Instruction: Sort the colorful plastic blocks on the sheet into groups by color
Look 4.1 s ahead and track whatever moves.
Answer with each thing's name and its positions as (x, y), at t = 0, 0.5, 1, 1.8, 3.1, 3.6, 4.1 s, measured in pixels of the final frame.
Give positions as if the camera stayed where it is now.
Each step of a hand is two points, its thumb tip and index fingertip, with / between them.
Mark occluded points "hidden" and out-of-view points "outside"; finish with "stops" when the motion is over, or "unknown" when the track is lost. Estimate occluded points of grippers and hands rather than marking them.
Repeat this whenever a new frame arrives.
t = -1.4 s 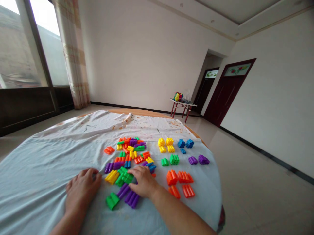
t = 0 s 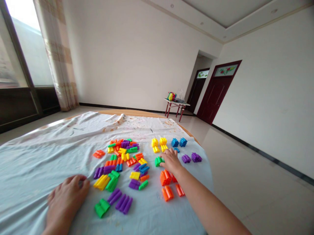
right hand: (161, 164)/(160, 158) (160, 163)/(158, 158) (159, 161)/(156, 155) (168, 166)/(163, 154) (168, 161)/(163, 152) (163, 157)/(158, 149) (130, 194)/(127, 184)

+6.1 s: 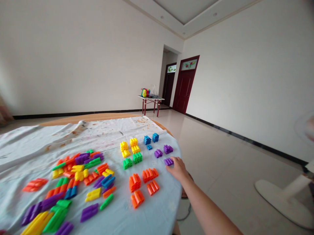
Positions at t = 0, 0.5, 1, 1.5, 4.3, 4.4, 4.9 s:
purple two-tube block: (90, 211) (90, 211) (90, 211) (86, 220) (168, 149) stops
right hand: (169, 165)/(170, 158) (172, 159)/(173, 154) (157, 162)/(154, 159) (81, 231)/(74, 225) (170, 143)/(166, 138) (157, 146)/(153, 142) (72, 232)/(55, 234)

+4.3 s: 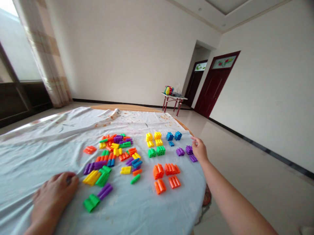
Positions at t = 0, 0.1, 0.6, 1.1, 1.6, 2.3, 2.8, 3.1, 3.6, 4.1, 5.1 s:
purple two-tube block: (104, 191) (104, 191) (104, 191) (114, 190) (114, 191) (114, 186) (114, 189) (115, 180) (115, 188) (114, 189) (114, 191)
right hand: (194, 143)/(190, 138) (182, 143)/(178, 138) (112, 191)/(102, 187) (105, 205)/(111, 187) (110, 203)/(111, 190) (107, 201)/(113, 186) (109, 201)/(114, 188) (111, 190)/(115, 176) (111, 199)/(114, 186) (103, 181)/(101, 176) (121, 193)/(113, 190)

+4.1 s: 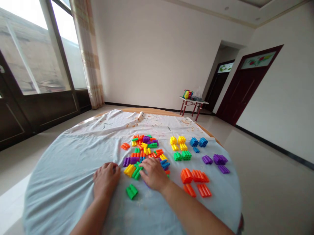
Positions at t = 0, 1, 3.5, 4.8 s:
right hand: (140, 172)/(138, 167) (156, 186)/(150, 182) (185, 166)/(182, 161) (154, 175)/(150, 170)

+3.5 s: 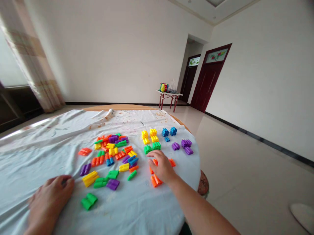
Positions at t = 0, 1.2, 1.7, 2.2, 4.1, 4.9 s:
green two-tube block: (113, 174) (113, 174) (112, 175) (126, 182) (164, 147) (159, 154)
right hand: (150, 160)/(147, 156) (118, 178)/(113, 174) (114, 180)/(110, 179) (129, 188)/(124, 184) (159, 148)/(159, 143) (160, 156)/(159, 153)

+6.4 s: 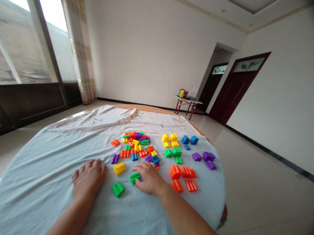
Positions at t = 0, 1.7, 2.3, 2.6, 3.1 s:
green two-tube block: (135, 177) (177, 159) stops
right hand: (135, 181)/(131, 171) (185, 160)/(182, 157) (178, 158)/(175, 157) (176, 160)/(173, 160) (154, 165)/(151, 163)

